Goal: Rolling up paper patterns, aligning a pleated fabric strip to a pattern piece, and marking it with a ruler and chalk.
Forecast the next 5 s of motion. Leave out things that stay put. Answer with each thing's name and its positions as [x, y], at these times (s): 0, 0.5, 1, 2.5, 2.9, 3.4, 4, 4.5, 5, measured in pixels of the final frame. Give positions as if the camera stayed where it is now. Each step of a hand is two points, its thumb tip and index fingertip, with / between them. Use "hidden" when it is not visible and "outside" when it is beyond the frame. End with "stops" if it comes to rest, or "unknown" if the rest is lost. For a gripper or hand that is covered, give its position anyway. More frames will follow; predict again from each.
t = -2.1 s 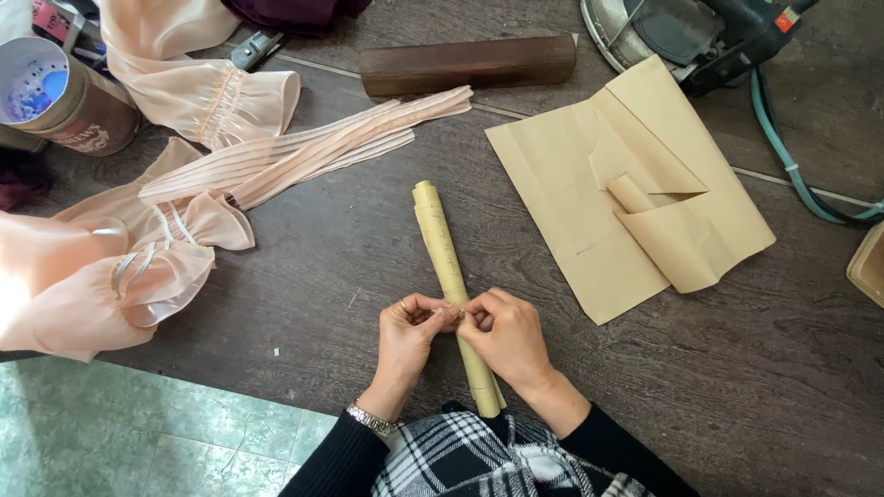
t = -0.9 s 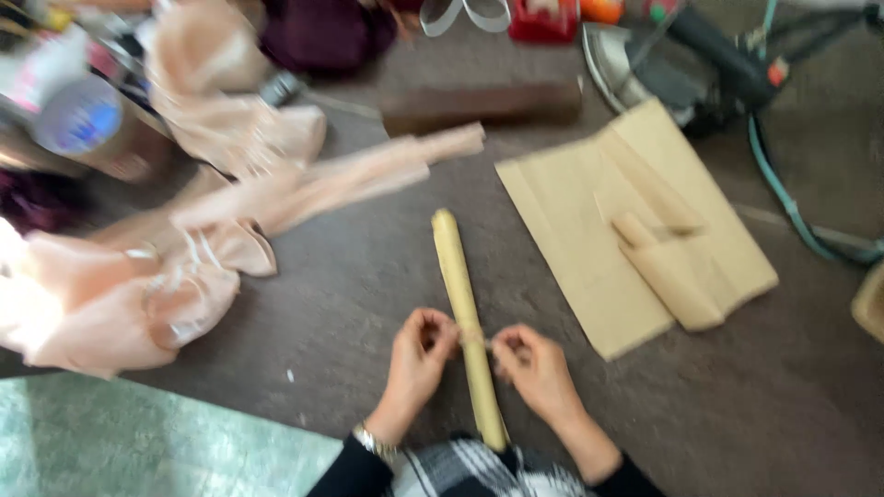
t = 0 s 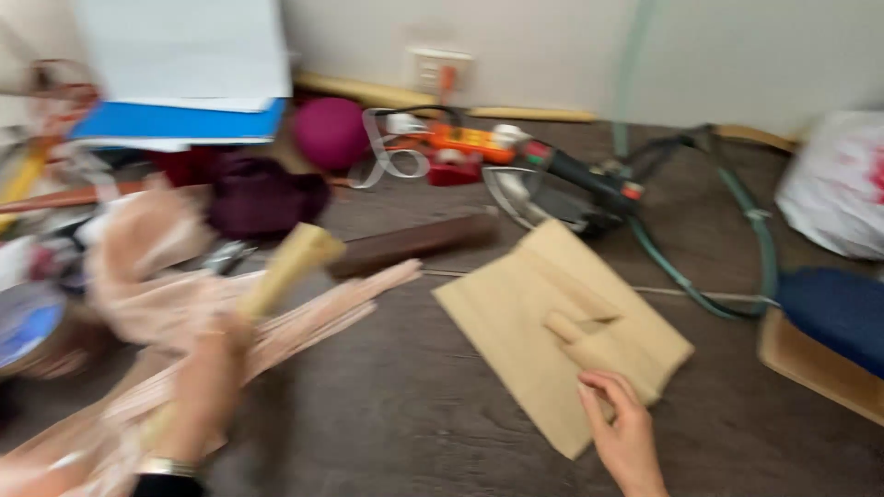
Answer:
rolled yellowish paper pattern: [242, 324] [206, 274] stops
brown paper bodice pattern piece: [564, 331] [555, 328] [552, 342] [319, 432] [343, 432] [357, 436] [362, 436] [385, 452] [383, 460]
pink pleated fabric strip: [325, 311] [325, 311] [325, 311] [325, 311] [325, 311] [325, 311] [346, 262] [426, 276] [518, 467]
left hand: [237, 344]/[229, 326] [371, 342]/[374, 345] [511, 395]/[512, 383] [140, 482]/[146, 466] outside/[163, 462] [277, 355]/[280, 346] [318, 265]/[312, 255] [409, 349]/[411, 346] [511, 457]/[508, 451]
right hand: [586, 389]/[579, 381] [632, 413]/[636, 359] [676, 386]/[667, 378] [574, 454]/[591, 417] [588, 460]/[589, 446] [581, 442]/[584, 439] [600, 427]/[591, 434] [609, 426]/[596, 434] [612, 424]/[601, 416]

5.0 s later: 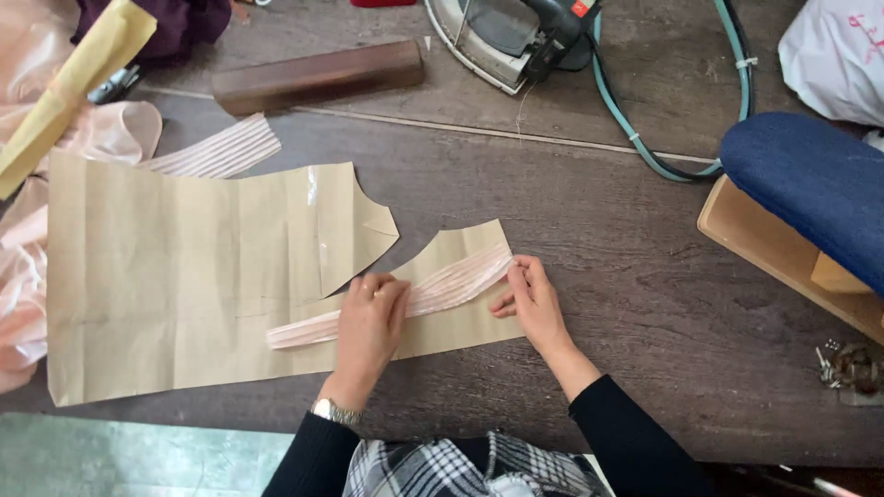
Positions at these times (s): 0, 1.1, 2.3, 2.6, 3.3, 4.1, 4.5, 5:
brown paper bodice pattern piece: [249, 276] [249, 276] [249, 276] [249, 276] [247, 254] [255, 248] stops
left hand: [405, 293]/[405, 288] [386, 318]/[371, 294] [375, 332]/[358, 329] [336, 343]/[323, 334] [301, 302]/[284, 275] [336, 338]/[321, 323] [338, 324]/[323, 323] [342, 333]/[324, 325]

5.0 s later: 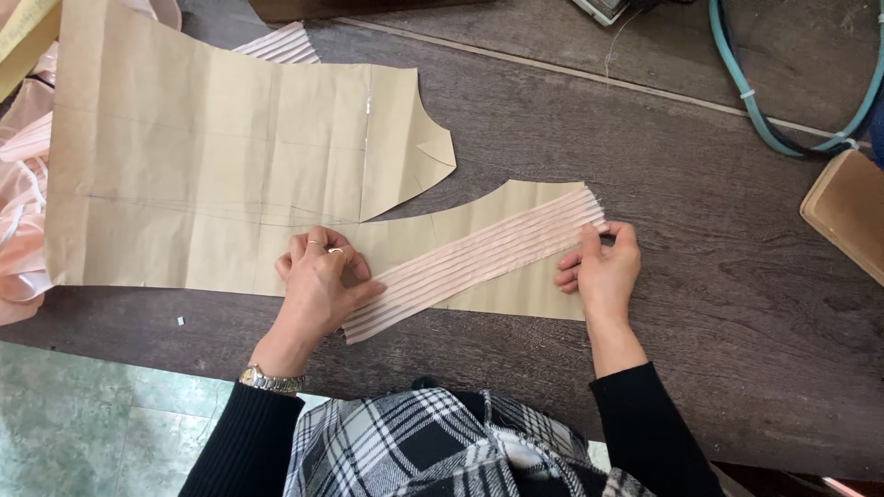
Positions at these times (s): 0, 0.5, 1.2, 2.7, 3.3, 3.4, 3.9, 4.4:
left hand: [379, 291]/[359, 281] [380, 291]/[360, 276] [378, 292]/[358, 277] [404, 324]/[420, 307] stops
right hand: [593, 226]/[597, 228] [597, 240]/[618, 224] [604, 249]/[606, 227] [596, 244]/[583, 233] [597, 244]/[583, 232] [597, 244]/[582, 235] [599, 244]/[585, 232] [595, 243]/[584, 221]

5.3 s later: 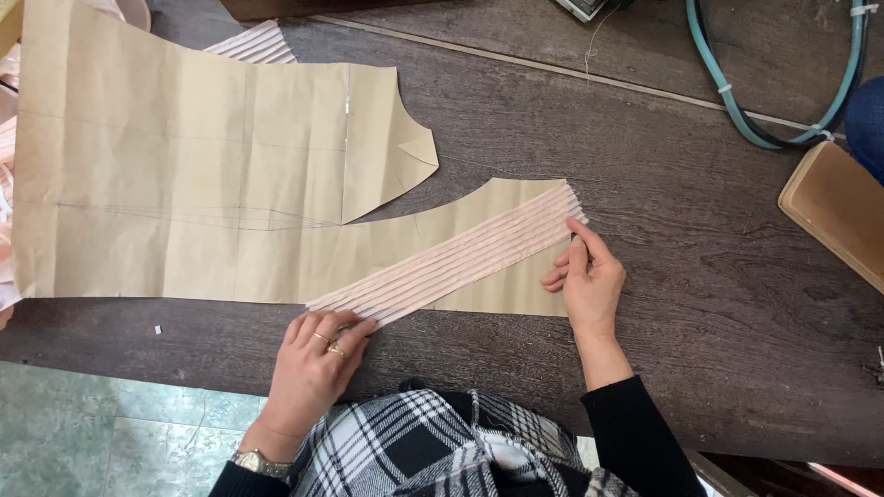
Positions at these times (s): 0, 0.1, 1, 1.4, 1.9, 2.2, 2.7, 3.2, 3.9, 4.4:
left hand: [366, 339]/[372, 320] [364, 335]/[372, 315] [366, 346]/[380, 330] [408, 306]/[418, 288] [417, 297]/[426, 275] [416, 298]/[426, 275] [418, 297]/[425, 276] [264, 284]/[273, 256] [283, 315]/[288, 298] [283, 314]/[287, 296]

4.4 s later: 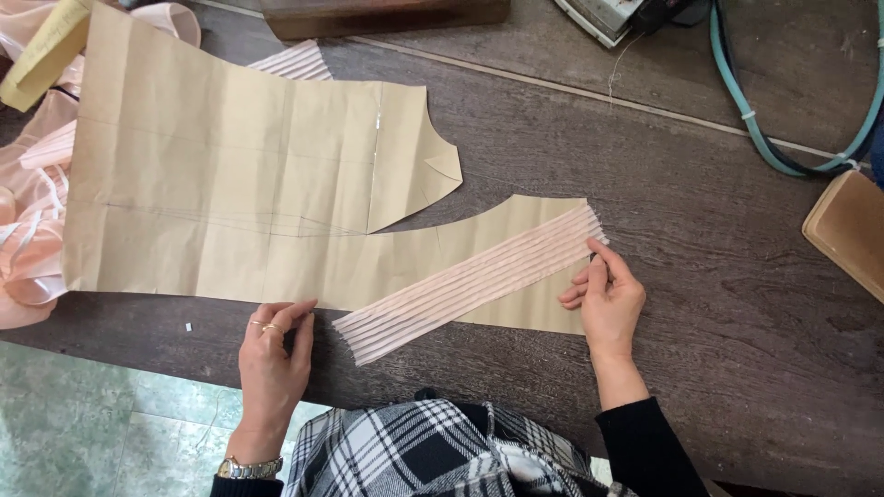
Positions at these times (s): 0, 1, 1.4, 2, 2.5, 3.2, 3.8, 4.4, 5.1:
pink pleated fabric strip: [470, 282] [470, 282] [470, 282] [470, 282] [471, 283] [300, 281] [390, 281] [456, 259] [456, 263]
left hand: [308, 319]/[312, 302] [314, 317]/[318, 301] [314, 318]/[319, 301] [315, 318]/[319, 302] [338, 322]/[329, 307] [157, 315]/[148, 314] [554, 254]/[548, 244] [427, 244]/[431, 232] [372, 315]/[381, 296]

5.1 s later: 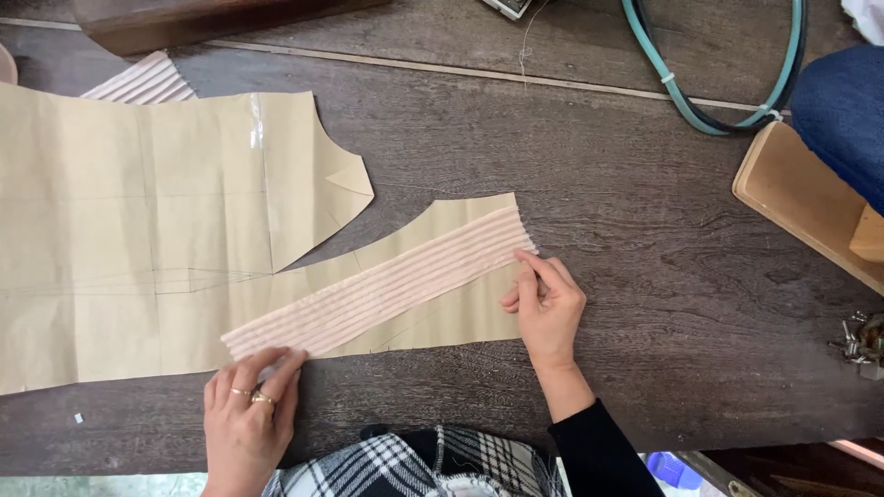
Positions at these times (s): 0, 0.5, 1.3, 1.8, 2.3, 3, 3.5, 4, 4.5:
pink pleated fabric strip: [383, 291] [394, 296] [393, 301] [392, 307] [402, 308] stops
left hand: [294, 371]/[299, 349] [308, 395]/[320, 377] [285, 389]/[295, 372] [287, 391]/[295, 374] [335, 403]/[346, 382] [353, 367]/[363, 344] [370, 351]/[378, 329] [415, 306]/[432, 290] [433, 296]/[454, 276]
right hand: [525, 266]/[513, 255] [527, 265]/[519, 245] [526, 268]/[516, 247] [530, 267]/[519, 247] [531, 266]/[520, 246] [535, 265]/[526, 243] [537, 266]/[523, 248] [548, 264]/[539, 249] [547, 265]/[534, 250]

